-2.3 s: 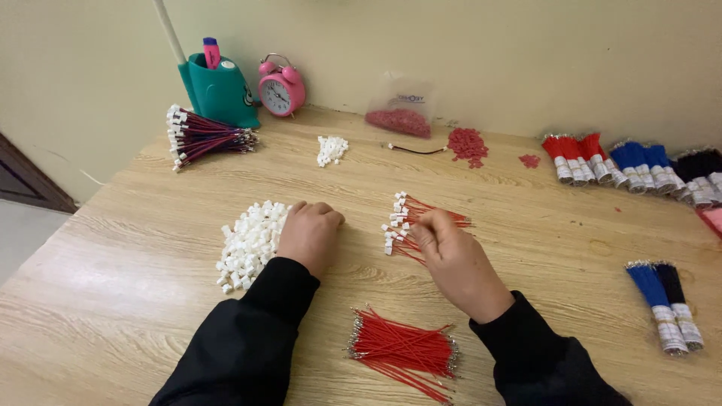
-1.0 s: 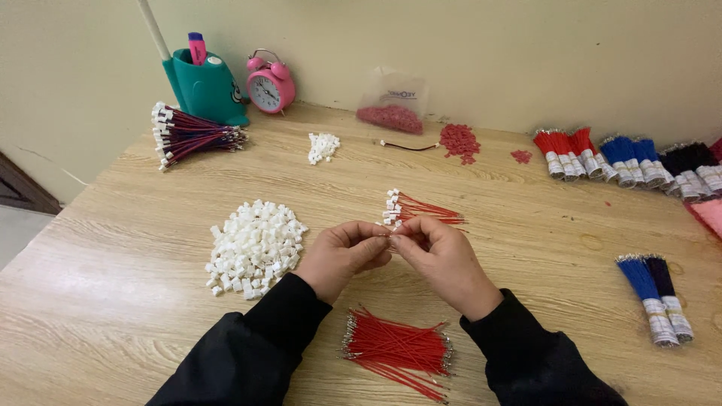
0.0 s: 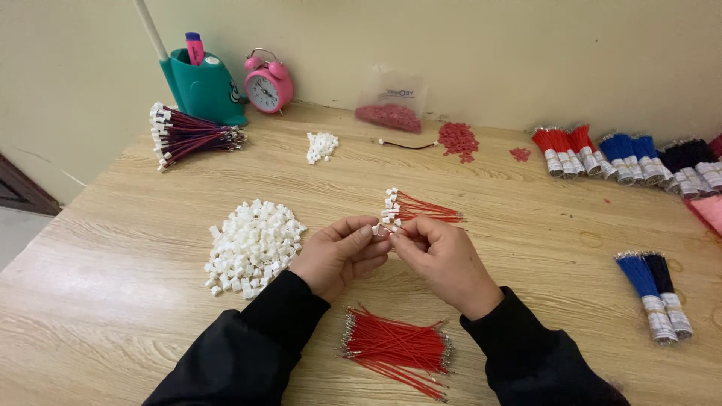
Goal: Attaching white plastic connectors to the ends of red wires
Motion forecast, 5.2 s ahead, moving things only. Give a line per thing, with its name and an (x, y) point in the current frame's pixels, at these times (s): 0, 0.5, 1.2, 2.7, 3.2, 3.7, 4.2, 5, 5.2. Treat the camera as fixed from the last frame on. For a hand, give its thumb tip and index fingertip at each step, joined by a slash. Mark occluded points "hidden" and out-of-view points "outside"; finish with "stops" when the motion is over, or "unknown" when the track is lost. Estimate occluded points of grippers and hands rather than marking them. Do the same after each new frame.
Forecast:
left hand: (370, 230)/(377, 222) (374, 233)/(380, 226) (382, 239)/(384, 228) (361, 230)/(367, 219) (374, 239)/(376, 227) (376, 236)/(381, 227) (372, 235)/(379, 227) (381, 237)/(382, 228) (364, 230)/(361, 207)
right hand: (396, 240)/(394, 243) (398, 241)/(398, 245) (392, 246)/(392, 247) (395, 236)/(386, 230) (394, 246)/(391, 244) (394, 247)/(396, 245) (395, 248)/(395, 248) (391, 245)/(391, 246) (404, 237)/(398, 233)

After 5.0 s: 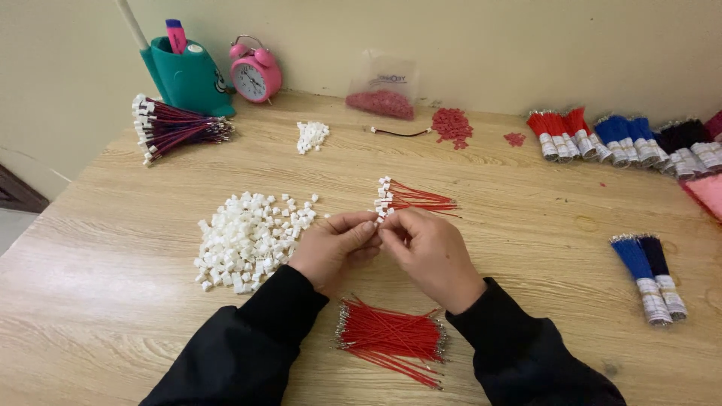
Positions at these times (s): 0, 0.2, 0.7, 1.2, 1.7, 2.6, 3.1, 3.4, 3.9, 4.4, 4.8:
pile of loose red wires: (390, 333) (390, 333) (380, 334) (389, 343) (397, 343) (410, 345) (398, 350) (401, 351) (402, 357) (390, 354) (390, 354)
small bunch of red wires: hidden hidden hidden hidden hidden hidden (478, 256) (415, 244) (393, 194) (401, 206) (409, 218)
group of red wires with white connectors: (398, 241) (398, 241) (398, 241) (398, 241) (398, 241) (398, 241) (398, 241) (398, 241) (383, 197) stops
left hand: (373, 224)/(374, 215) (355, 218)/(352, 194) (345, 357)/(332, 336) (352, 349)/(336, 316) (377, 377)/(374, 341) (388, 364)/(391, 324) (383, 360)/(381, 352) (387, 362)/(382, 350) (410, 380)/(389, 331) (396, 250)/(393, 211) (301, 203)/(308, 195)
right hand: (382, 232)/(382, 233) (395, 224)/(390, 220) (372, 351)/(392, 308) (381, 334)/(392, 320) (385, 317)/(391, 315) (391, 299)/(391, 308) (470, 245)/(464, 251) (402, 259)/(393, 234) (389, 199)/(404, 209) (376, 284)/(378, 294) (400, 225)/(399, 232)

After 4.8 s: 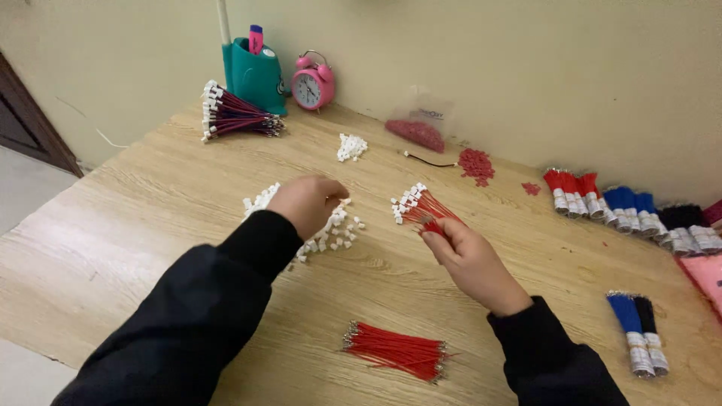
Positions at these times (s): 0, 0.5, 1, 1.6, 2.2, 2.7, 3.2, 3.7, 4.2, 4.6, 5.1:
small bunch of red wires: (435, 230) (435, 224) (434, 222) (429, 225) (428, 223) (422, 226) (421, 229) (422, 229) (422, 231) (418, 233) (412, 235)
left hand: (338, 201)/(344, 196) (367, 231)/(363, 222) (394, 225)/(396, 214) (398, 233)/(400, 232) (385, 220)/(393, 222) (383, 218)/(392, 223) (381, 218)/(389, 224) (386, 221)/(393, 227) (387, 222)/(393, 227) (389, 224)/(393, 229) (393, 228)/(395, 234)
right hand: (427, 234)/(424, 240) (415, 225)/(409, 221) (416, 222)/(410, 224) (411, 224)/(406, 226) (408, 225)/(406, 228) (406, 225)/(401, 230) (402, 231)/(401, 231) (406, 233)/(405, 231) (408, 235)/(408, 234) (405, 234)/(409, 235) (398, 236)/(402, 236)

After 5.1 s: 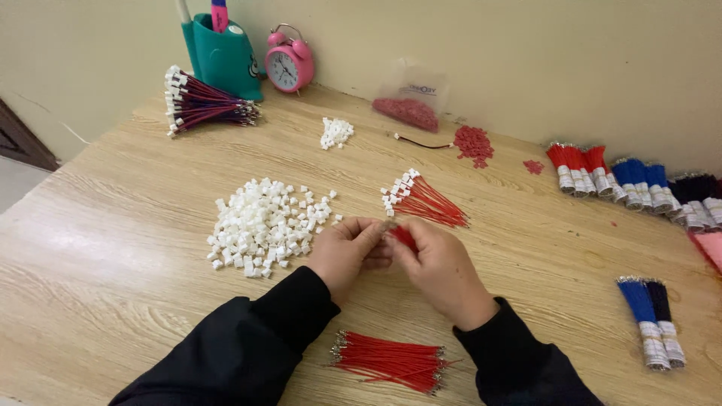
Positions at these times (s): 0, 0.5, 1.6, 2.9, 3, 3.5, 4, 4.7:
small bunch of red wires: (403, 236) (491, 190) (415, 227) (421, 228) (426, 221) (424, 224) stops
left hand: (383, 225)/(386, 230) (384, 205)/(385, 196) (398, 235)/(399, 227) (390, 232)/(392, 230) (390, 233)/(391, 231) (377, 223)/(385, 215) (382, 227)/(388, 218) (383, 228)/(391, 219)
right hand: (387, 238)/(391, 237) (480, 183)/(468, 200) (399, 228)/(399, 238) (402, 231)/(400, 228) (410, 221)/(405, 226) (405, 224)/(405, 237) (412, 228)/(409, 226) (406, 229)/(406, 229)

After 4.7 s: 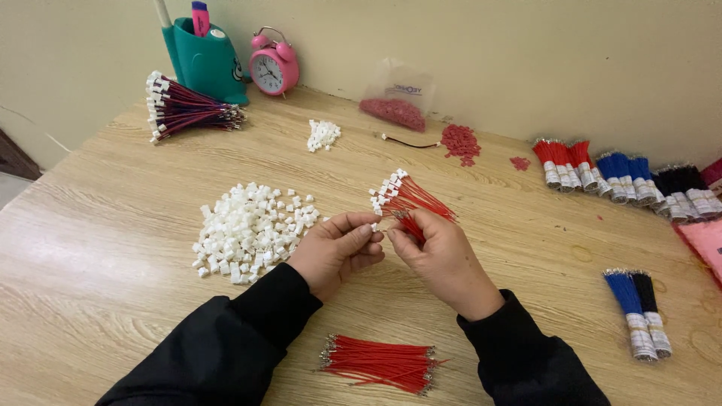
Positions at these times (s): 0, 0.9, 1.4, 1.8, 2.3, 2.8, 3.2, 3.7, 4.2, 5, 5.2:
small bunch of red wires: (411, 227) (407, 231) (403, 235) (460, 198) (422, 214) (406, 228) stops
single red wire: (385, 231) (384, 234) (397, 243) (408, 251) (408, 251) hidden hidden hidden hidden hidden hidden
left hand: (369, 228)/(377, 219) (372, 232)/(378, 222) (378, 236)/(382, 226) (349, 210)/(359, 190) (308, 192)/(304, 192) (384, 233)/(384, 226) (383, 235)/(383, 233) (368, 225)/(374, 222) stops
right hand: (391, 229)/(391, 229) (389, 234)/(394, 237) (388, 236)/(392, 236) (446, 190)/(443, 199) (411, 214)/(409, 225) (396, 231)/(393, 238) (396, 231)/(394, 244) (396, 236)/(394, 235) (387, 235)/(386, 235) (389, 235)/(393, 248) (390, 234)/(394, 248)

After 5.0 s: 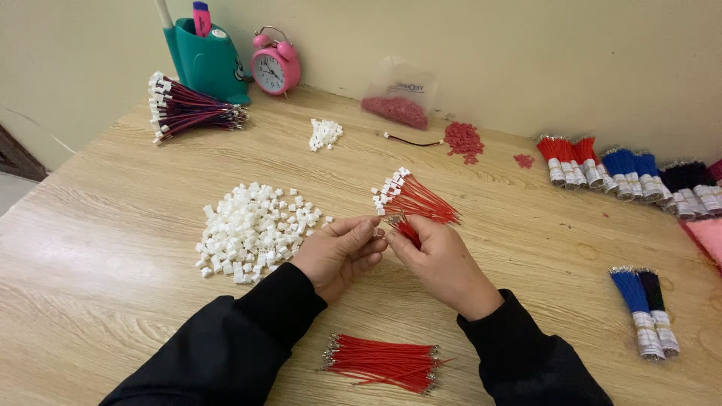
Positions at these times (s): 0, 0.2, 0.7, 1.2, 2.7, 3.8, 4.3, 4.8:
left hand: (369, 223)/(377, 219) (371, 224)/(377, 219) (375, 227)/(377, 221) (381, 231)/(383, 221) (388, 230)/(388, 223) (370, 217)/(377, 221) stops

